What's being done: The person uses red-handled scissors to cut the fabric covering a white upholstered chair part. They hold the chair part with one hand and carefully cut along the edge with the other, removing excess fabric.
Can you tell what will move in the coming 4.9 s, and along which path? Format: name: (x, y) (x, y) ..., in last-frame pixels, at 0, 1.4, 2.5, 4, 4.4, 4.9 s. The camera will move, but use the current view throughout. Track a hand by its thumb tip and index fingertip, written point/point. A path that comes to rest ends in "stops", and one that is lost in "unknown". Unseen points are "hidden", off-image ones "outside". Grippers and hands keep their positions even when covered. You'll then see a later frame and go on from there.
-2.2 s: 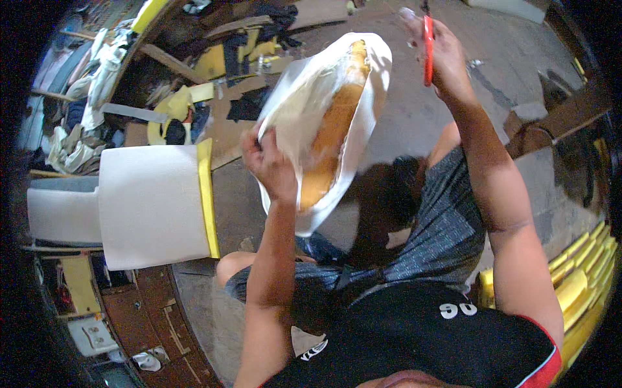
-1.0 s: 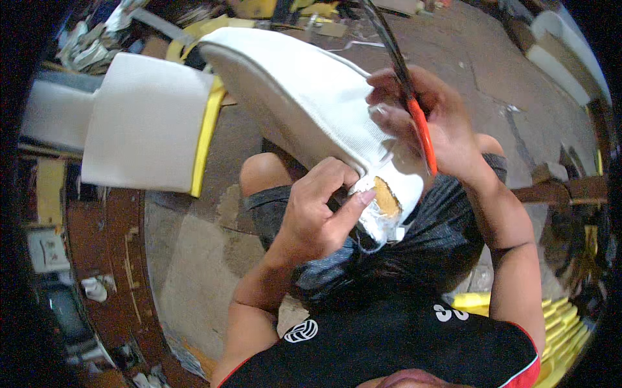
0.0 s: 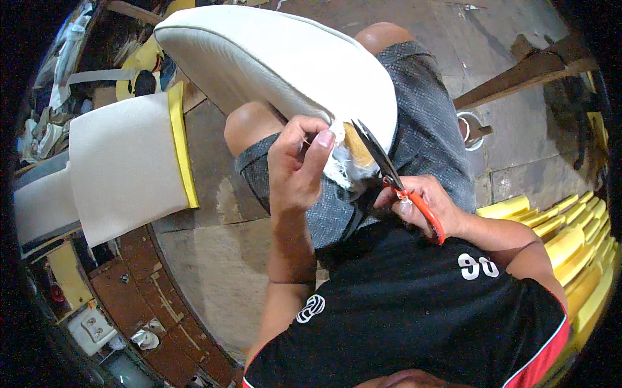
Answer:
right hand: (391, 206)/(385, 208) (385, 204)/(387, 213) (387, 201)/(389, 212) (394, 203)/(392, 218) (387, 204)/(394, 211) (383, 209)/(400, 214)

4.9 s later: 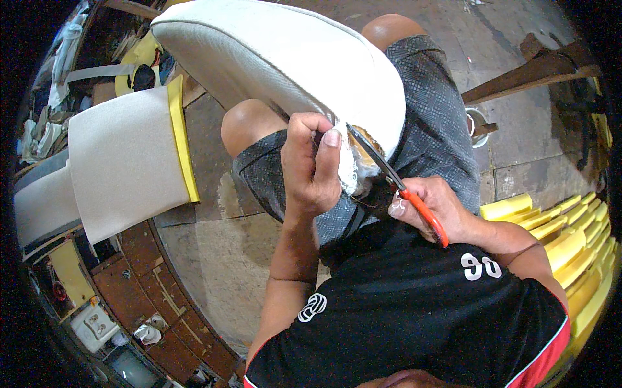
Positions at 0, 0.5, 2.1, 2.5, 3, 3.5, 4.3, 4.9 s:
red-handled scissors: (400, 186) (409, 197) (407, 187) (406, 184) (401, 183) (403, 183) (397, 184) (403, 188)
left hand: (330, 131)/(329, 130) (326, 128)/(322, 123) (331, 133)/(330, 123) (333, 130)/(331, 122) (328, 130)/(328, 122) (330, 127)/(326, 118) (339, 131)/(330, 123) (313, 124)/(312, 117)
right hand: (388, 209)/(406, 214) (399, 218)/(414, 228) (406, 193)/(404, 227) (403, 195)/(403, 223) (387, 206)/(411, 206) (396, 202)/(403, 217) (384, 202)/(399, 214) (392, 209)/(401, 220)

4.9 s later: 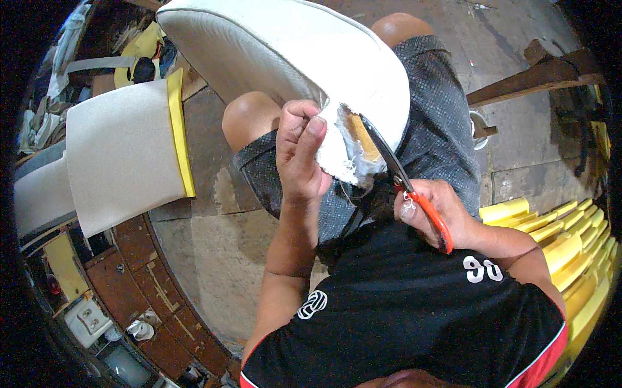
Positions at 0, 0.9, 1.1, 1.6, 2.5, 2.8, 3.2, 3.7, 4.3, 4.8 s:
red-handled scissors: (407, 185) (398, 175) (398, 174) (400, 174) (396, 169) (395, 170) (413, 158) (410, 128) (409, 127) (408, 169)
white upholstered chair part: (296, 65) (294, 65) (294, 65) (293, 65) (291, 63) (281, 61) (283, 57) (301, 60) (302, 58) (294, 59)
left hand: (319, 117)/(318, 111) (328, 128)/(324, 120) (326, 129)/(322, 120) (311, 135)/(309, 124) (317, 139)/(312, 127) (307, 139)/(309, 128) (337, 143)/(333, 130) (339, 143)/(348, 140) (352, 122)/(348, 117) (337, 120)/(334, 129)
right hand: (396, 206)/(404, 217) (386, 194)/(399, 206) (382, 195)/(399, 205) (392, 195)/(400, 203) (380, 191)/(395, 199) (379, 196)/(395, 197) (397, 184)/(415, 186) (379, 165)/(389, 155) (379, 157)/(382, 146) (400, 202)/(391, 191)

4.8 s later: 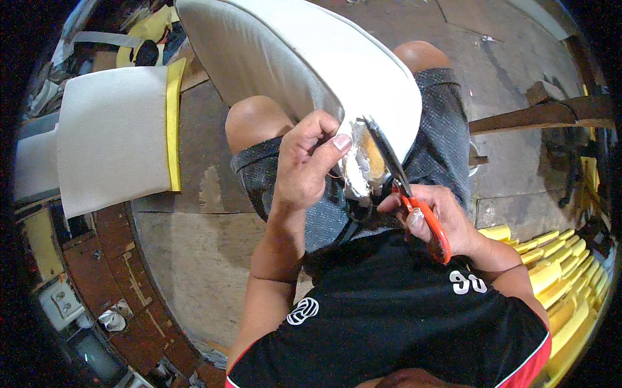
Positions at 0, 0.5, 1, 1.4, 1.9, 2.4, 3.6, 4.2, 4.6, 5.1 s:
red-handled scissors: (406, 192) (404, 193) (402, 190) (401, 190) (400, 193) (400, 200) (387, 180) (382, 186) (393, 185) (390, 185)
left hand: (345, 137)/(341, 145) (344, 141)/(341, 146) (348, 141)/(344, 147) (350, 141)/(346, 148) (325, 136)/(330, 142) (315, 142)/(320, 144) (315, 148)/(317, 149) (289, 142)/(295, 146) (317, 135)/(317, 134) (337, 134)/(328, 123)
right hand: (396, 223)/(387, 211) (395, 213)/(393, 223) (392, 212)/(401, 224) (388, 213)/(397, 218) (386, 216)/(401, 224) (391, 220)/(395, 230) (373, 206)/(392, 201) (372, 207)/(384, 212) (381, 205)/(390, 212) (377, 205)/(380, 207)

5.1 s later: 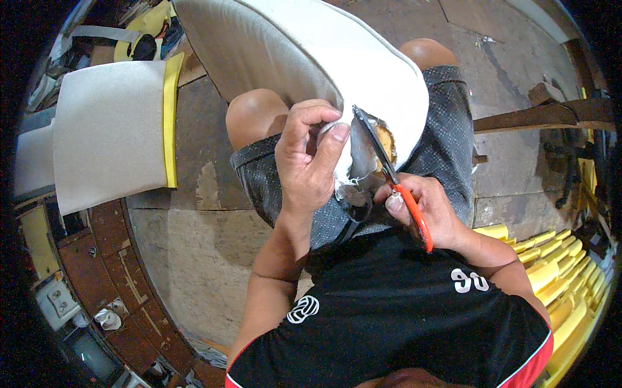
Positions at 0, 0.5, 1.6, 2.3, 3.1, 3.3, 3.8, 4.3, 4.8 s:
red-handled scissors: (396, 181) (395, 182) (387, 175) (382, 168) (378, 166) (388, 184) outside (265, 21) outside
white upholstered chair part: (314, 64) (314, 63) (311, 63) (310, 61) (306, 63) (308, 63) (292, 62) (248, 62) (297, 27)
left hand: (344, 128)/(335, 117) (322, 121)/(318, 110) (311, 122)/(310, 113) (297, 125)/(296, 113) (289, 127)/(288, 113) (271, 124)/(278, 109) (310, 106)/(314, 113) (325, 147)/(320, 144) (336, 80)/(324, 82)
right hand: (383, 201)/(385, 203) (383, 202)/(391, 207) (372, 199)/(388, 197) (372, 184)/(373, 195) (362, 190)/(378, 197) (376, 203)/(389, 198) outside/(371, 3) (276, 40)/(277, 24) (302, 1)/outside

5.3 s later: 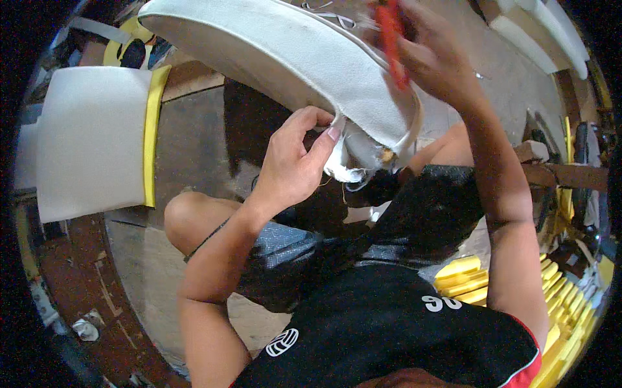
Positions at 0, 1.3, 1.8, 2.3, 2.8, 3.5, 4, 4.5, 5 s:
red-handled scissors: (389, 29) (409, 156) (406, 155) (398, 157) (395, 152) (393, 151) (392, 150) (413, 78) (363, 55)
white upholstered chair part: (296, 66) (311, 61) (309, 61) (309, 60) (306, 57) (301, 57) (302, 56) (288, 58) (293, 53)
left hand: (332, 132)/(328, 128) (343, 113)/(340, 113) (345, 111)/(341, 113) (345, 112)/(345, 114) (339, 110)/(337, 114) (337, 113)/(335, 116) (336, 115)/(332, 120) (321, 100)/(319, 101) (302, 88)/(302, 96)
right hand: (368, 34)/(370, 20) (401, 177)/(405, 181) (399, 175)/(403, 177) (388, 179)/(393, 182) (387, 170)/(393, 179) (384, 166)/(391, 178) (380, 166)/(391, 175) (401, 103)/(403, 103) (361, 79)/(381, 85)

